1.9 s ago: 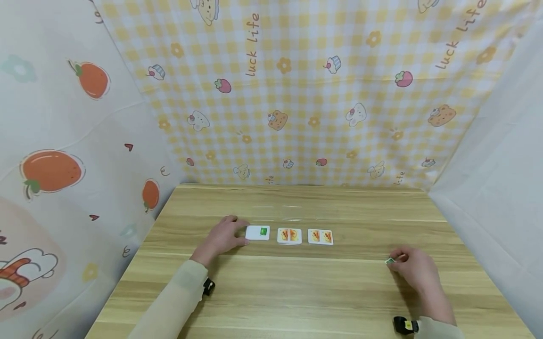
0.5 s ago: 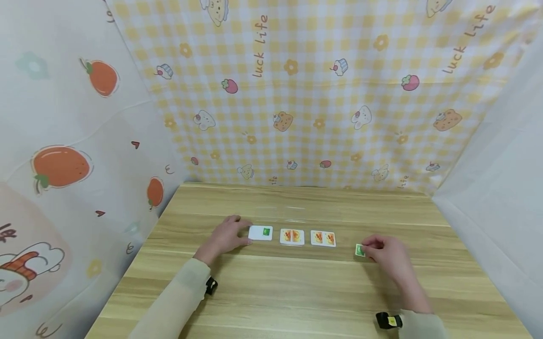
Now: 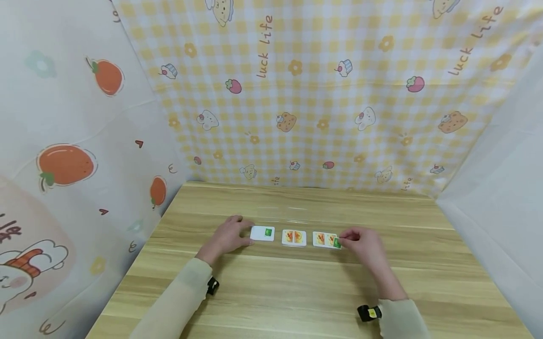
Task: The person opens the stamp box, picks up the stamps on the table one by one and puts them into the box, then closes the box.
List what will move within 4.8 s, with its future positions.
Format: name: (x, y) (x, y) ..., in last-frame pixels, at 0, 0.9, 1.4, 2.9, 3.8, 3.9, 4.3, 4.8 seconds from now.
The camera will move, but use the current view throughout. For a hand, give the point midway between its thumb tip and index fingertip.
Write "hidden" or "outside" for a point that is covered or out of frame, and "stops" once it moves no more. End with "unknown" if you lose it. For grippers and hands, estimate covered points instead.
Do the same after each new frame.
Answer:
green stamp: (338, 242) (283, 227) (267, 229) (258, 231) stops
right hand: (338, 241) (280, 225) (263, 226) (256, 228) (286, 207) (293, 206) (320, 208) (332, 214)

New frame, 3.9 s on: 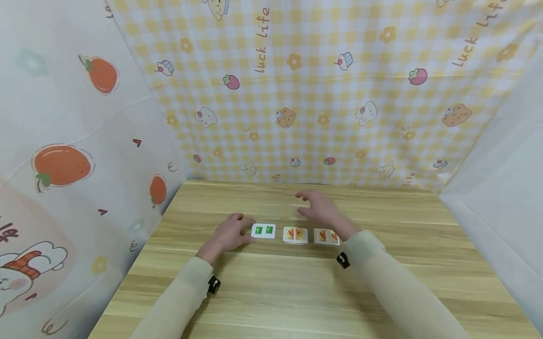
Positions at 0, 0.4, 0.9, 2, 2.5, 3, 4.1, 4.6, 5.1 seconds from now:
clear plastic stamp box lid: (325, 214) (325, 214) (325, 214) (329, 214) (331, 220) (328, 231) (327, 236) stops
right hand: (294, 204) (320, 205) (333, 211) (336, 219) (335, 223) (330, 233) (327, 241) stops

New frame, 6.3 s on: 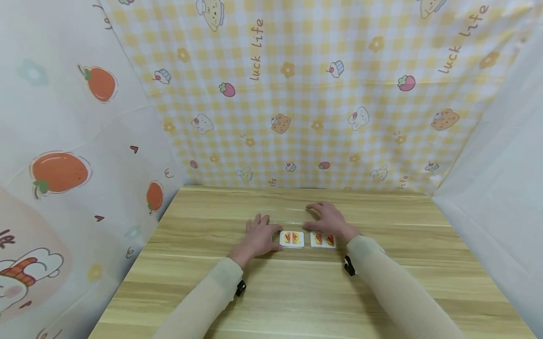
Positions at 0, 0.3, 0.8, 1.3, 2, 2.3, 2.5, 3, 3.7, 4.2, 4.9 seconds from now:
clear plastic stamp box lid: (293, 217) (293, 217) (293, 217) (292, 217) (294, 215) (294, 215) (293, 218) (292, 236) stops
right hand: (303, 216) (299, 217) (298, 219) (299, 219) (301, 218) (301, 217) (299, 220) (297, 235) (296, 241) stops

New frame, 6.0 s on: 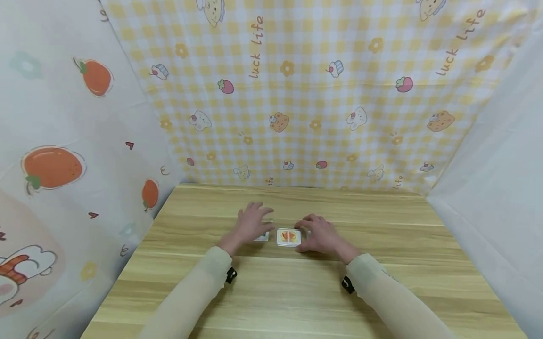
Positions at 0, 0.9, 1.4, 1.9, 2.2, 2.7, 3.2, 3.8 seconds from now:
clear plastic stamp box lid: hidden (259, 212) (259, 213) (257, 216) (255, 223) (256, 232) stops
left hand: (271, 220) (254, 214) (253, 216) (249, 217) (247, 224) (246, 233) stops

